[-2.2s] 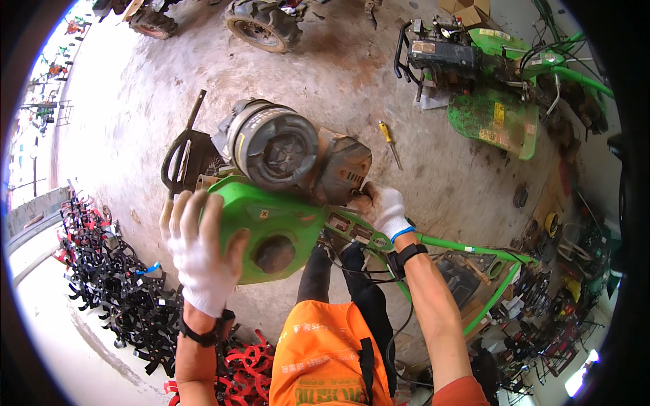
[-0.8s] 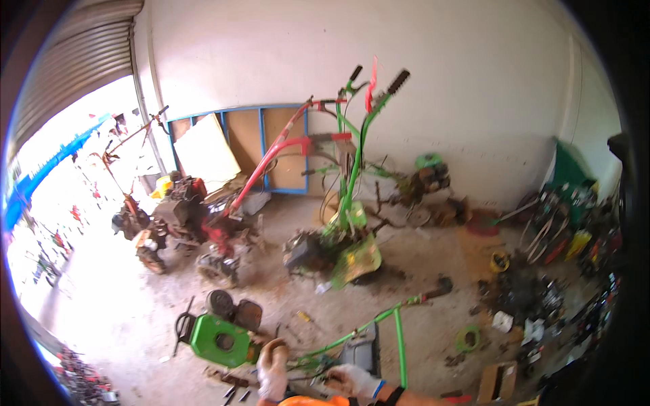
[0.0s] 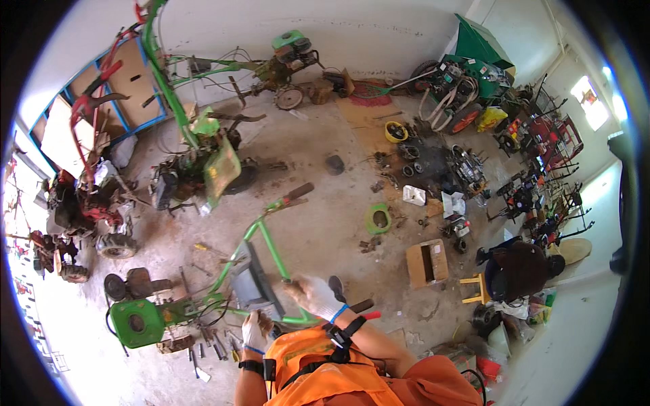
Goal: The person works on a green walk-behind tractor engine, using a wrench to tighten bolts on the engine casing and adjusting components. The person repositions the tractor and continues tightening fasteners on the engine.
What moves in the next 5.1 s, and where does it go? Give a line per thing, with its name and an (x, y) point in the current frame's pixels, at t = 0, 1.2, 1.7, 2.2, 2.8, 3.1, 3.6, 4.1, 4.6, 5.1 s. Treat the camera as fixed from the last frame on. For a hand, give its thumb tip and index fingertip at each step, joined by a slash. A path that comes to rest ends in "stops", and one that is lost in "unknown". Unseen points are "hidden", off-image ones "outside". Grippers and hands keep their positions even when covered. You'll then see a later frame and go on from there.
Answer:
green walk-behind tractor: (152, 315) (152, 315) (155, 317) (160, 326) (156, 321) stops
small dark wrench: hidden hidden hidden hidden hidden (284, 220) (232, 231) (177, 242) (170, 294) hidden
left hand: (254, 311)/(259, 313) (343, 310)/(348, 310) (347, 332)/(355, 332) (355, 379)/(361, 378) (360, 335)/(360, 350) (356, 254)/(352, 260) (268, 241)/(262, 250) (190, 242)/(191, 245) (169, 286)/(166, 288) (146, 313)/(151, 313)
right hand: (284, 288)/(290, 286) (310, 204)/(301, 193) (306, 210)/(299, 199) (339, 252)/(331, 240) (325, 232)/(316, 225) (289, 219)/(287, 218) (262, 247)/(261, 250) (182, 246)/(185, 247) (155, 285)/(164, 288) (157, 283)/(146, 280)

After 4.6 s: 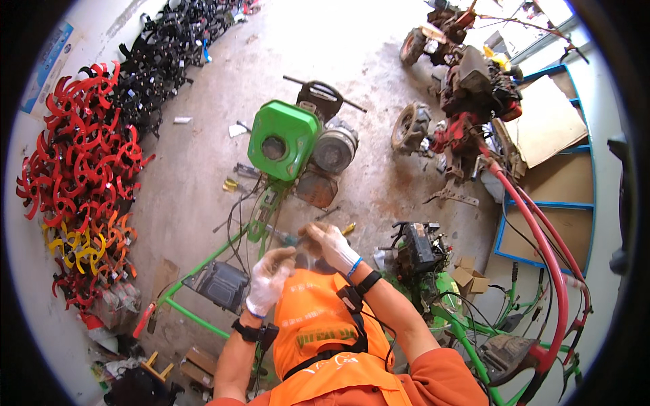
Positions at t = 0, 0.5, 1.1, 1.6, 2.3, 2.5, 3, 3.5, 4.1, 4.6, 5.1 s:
left hand: (289, 262)/(291, 251) (295, 170)/(294, 172) (312, 169)/(309, 165) (316, 178)/(313, 173) (306, 171)/(296, 170) (302, 172)/(294, 170) (296, 174)/(293, 170) (317, 186)/(309, 185) (318, 188)/(315, 183) (314, 184)/(310, 182) (314, 183)/(309, 181)
right hand: (309, 226)/(300, 232) (324, 199)/(340, 181) (320, 193)/(334, 176) (311, 192)/(321, 173) (312, 191)/(316, 180) (313, 193)/(316, 178) (314, 199)/(324, 176) (313, 198)/(325, 174) (316, 200)/(323, 182) (316, 198)/(322, 184) (314, 199)/(326, 175)

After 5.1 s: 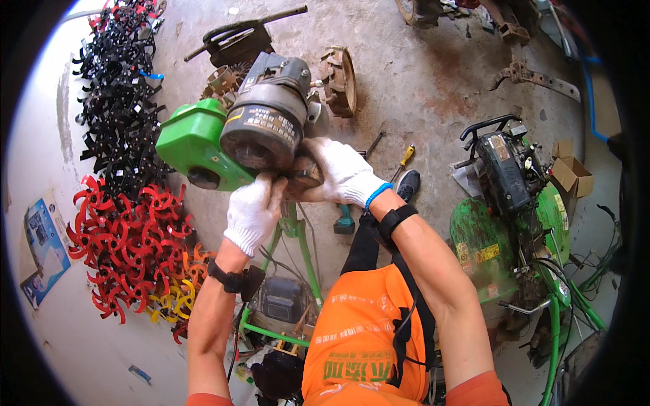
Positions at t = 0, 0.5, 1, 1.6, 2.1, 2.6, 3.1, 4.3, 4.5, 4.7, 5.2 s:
left hand: (283, 183)/(276, 183) (303, 189)/(291, 192) (338, 186)/(331, 183) (341, 178)/(336, 178) (364, 166)/(357, 165) (378, 176)/(365, 171) (377, 181)/(365, 178) (371, 200)/(365, 186) (321, 271)/(317, 266) (300, 330)/(302, 327) (235, 256)/(249, 237)
right hand: (302, 196)/(307, 142) (308, 195)/(305, 145) (320, 167)/(316, 151) (323, 156)/(319, 155) (334, 164)/(329, 157) (356, 165)/(353, 156) (360, 172)/(358, 163) (338, 145)/(333, 137) (349, 131)/(348, 128) (372, 208)/(363, 198) (257, 275)/(233, 258)

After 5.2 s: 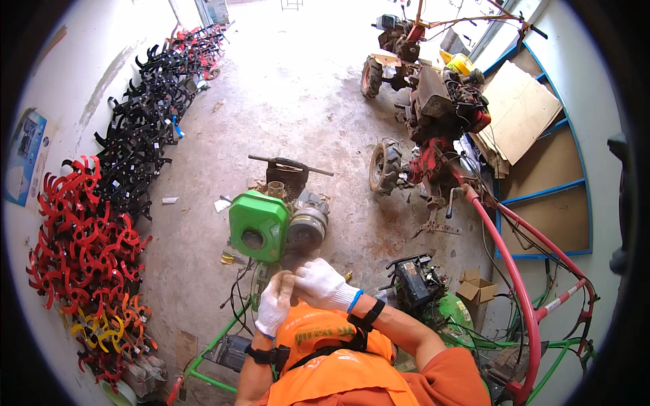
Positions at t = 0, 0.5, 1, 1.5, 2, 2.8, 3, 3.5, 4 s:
small dark wrench: hidden (276, 247) (270, 250) (264, 252) (258, 256) (257, 251) (257, 248) (254, 244) (243, 247)
left hand: (287, 279)/(290, 275) (275, 262)/(280, 253) (290, 245)/(282, 247) (279, 252)/(269, 256) (274, 260)/(267, 263) (267, 253)/(264, 261) (266, 251)/(264, 259) (261, 246)/(261, 254) (255, 247)/(250, 253)
right hand: (297, 291)/(289, 279) (334, 245)/(339, 234) (323, 218)/(315, 220) (318, 233)/(312, 228) (319, 239)/(313, 230) (320, 239)/(312, 243) (322, 240)/(314, 244) (316, 250)/(314, 242) (305, 255)/(314, 240)

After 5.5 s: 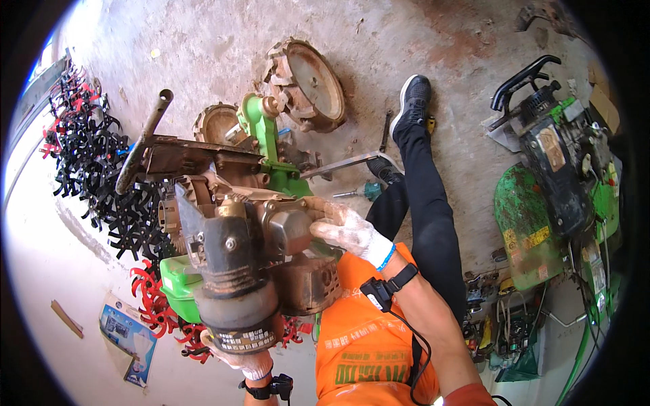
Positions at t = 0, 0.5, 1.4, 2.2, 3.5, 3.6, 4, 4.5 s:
small dark wrench: hidden hidden (199, 334) hidden (362, 245) (356, 247) (356, 237) (338, 225)
left hand: (212, 343)/(203, 325) (212, 352)/(208, 332) (240, 300)/(199, 308) (228, 325)/(203, 321) (384, 243)/(382, 237) (377, 244)/(374, 237) (376, 239)/(373, 232) (351, 233)/(356, 216)
right hand: (313, 228)/(303, 202) (311, 245)/(306, 217) (323, 234)/(321, 217) (327, 211)/(319, 193) (271, 237)/(258, 226) (273, 240)/(258, 229) (272, 238)/(258, 229) (290, 212)/(265, 203)

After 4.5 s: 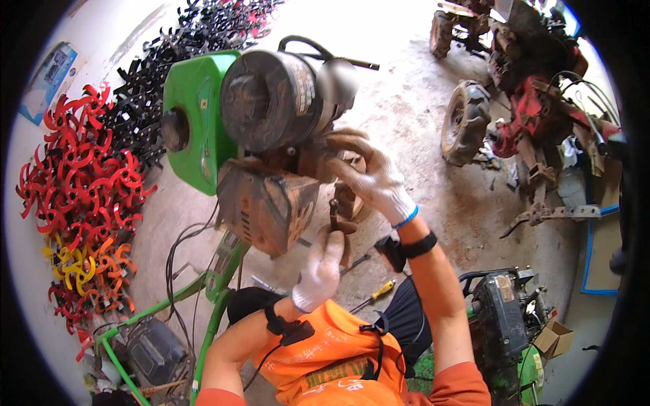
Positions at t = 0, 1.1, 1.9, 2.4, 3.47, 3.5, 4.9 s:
small dark wrench: (334, 218) hidden hidden hidden (305, 202) (306, 204) (330, 195)
left hand: (338, 232)/(350, 228) (296, 212)/(307, 212) (280, 212)/(292, 214) (281, 218)/(288, 223) (317, 207)/(324, 206) (319, 209)/(325, 208) (314, 189)/(331, 186)
right hand: (333, 164)/(331, 142) (328, 227)/(326, 213) (320, 226)/(318, 214) (322, 223)/(320, 211) (342, 204)/(337, 195) (340, 204)/(335, 196) (349, 197)/(344, 190)

